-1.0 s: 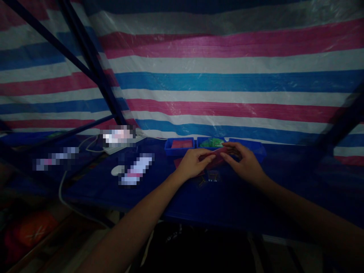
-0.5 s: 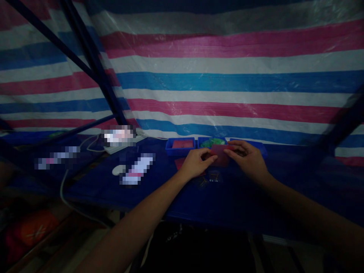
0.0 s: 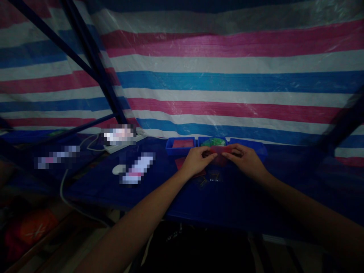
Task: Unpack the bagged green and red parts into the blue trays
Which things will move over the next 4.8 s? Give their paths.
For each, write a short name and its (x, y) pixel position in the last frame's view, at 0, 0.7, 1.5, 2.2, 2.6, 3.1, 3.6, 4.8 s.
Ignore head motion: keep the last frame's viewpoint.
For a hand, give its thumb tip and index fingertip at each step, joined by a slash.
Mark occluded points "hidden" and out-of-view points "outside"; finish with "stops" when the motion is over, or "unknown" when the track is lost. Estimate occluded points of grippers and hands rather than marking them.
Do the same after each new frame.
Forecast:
red plastic bag: (220, 155) (219, 154) (218, 152) (218, 154) (220, 152) (222, 150) (224, 150) (187, 140)
left hand: (217, 155)/(216, 155) (215, 153)/(214, 154) (215, 154)/(214, 155) (215, 159)/(216, 152) (219, 161)/(218, 149) (216, 152)/(209, 145) (217, 155)/(218, 152) (186, 138)/(180, 127)
right hand: (225, 155)/(224, 150) (225, 154)/(227, 147) (227, 151)/(226, 148) (225, 155)/(225, 146) (227, 152)/(229, 148) (227, 151)/(228, 147) (227, 151)/(229, 146) (222, 162)/(220, 161)

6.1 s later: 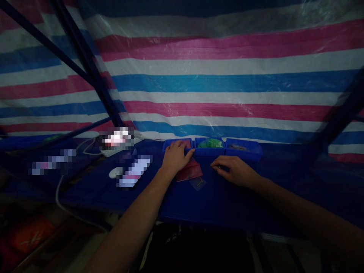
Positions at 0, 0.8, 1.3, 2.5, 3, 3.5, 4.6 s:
small clear plastic bag: (215, 168) (215, 161) (214, 161) (213, 159) (214, 161) (215, 161) (216, 158)
left hand: (195, 150)/(189, 144) (213, 160)/(211, 152) (213, 160)/(212, 151) (212, 163)/(216, 151) (212, 163)/(215, 150) (213, 162)/(215, 150) (215, 161)/(214, 146)
right hand: (217, 170)/(210, 168) (217, 162)/(216, 156) (217, 160)/(217, 155) (216, 162)/(216, 157) (219, 166)/(216, 158) (217, 164)/(217, 158) (218, 161)/(219, 154)

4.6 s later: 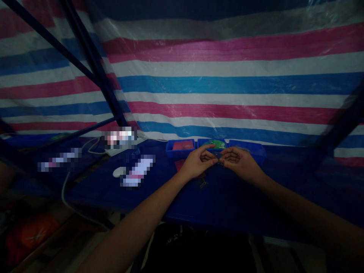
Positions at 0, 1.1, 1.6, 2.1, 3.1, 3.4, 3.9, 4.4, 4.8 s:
small clear plastic bag: (219, 159) (217, 160) (215, 159) (219, 161) (237, 151) (242, 148) stops
small clear plastic bag: (202, 183) (202, 183) (202, 183) (202, 183) (202, 183) (203, 182) (212, 174) (216, 168) (219, 166)
left hand: (218, 162)/(217, 147) (215, 159)/(218, 155) (215, 162)/(213, 152) (217, 162)/(215, 151) (211, 164)/(212, 163) (206, 153)/(210, 152) (212, 162)/(215, 161) (212, 168)/(217, 163) (218, 168)/(220, 165)
right hand: (221, 162)/(222, 155) (221, 164)/(216, 159) (219, 164)/(216, 158) (221, 162)/(221, 156) (224, 164)/(221, 164) (213, 195)/(199, 185) (221, 182)/(212, 181) (225, 172)/(219, 171) (224, 163)/(221, 160)

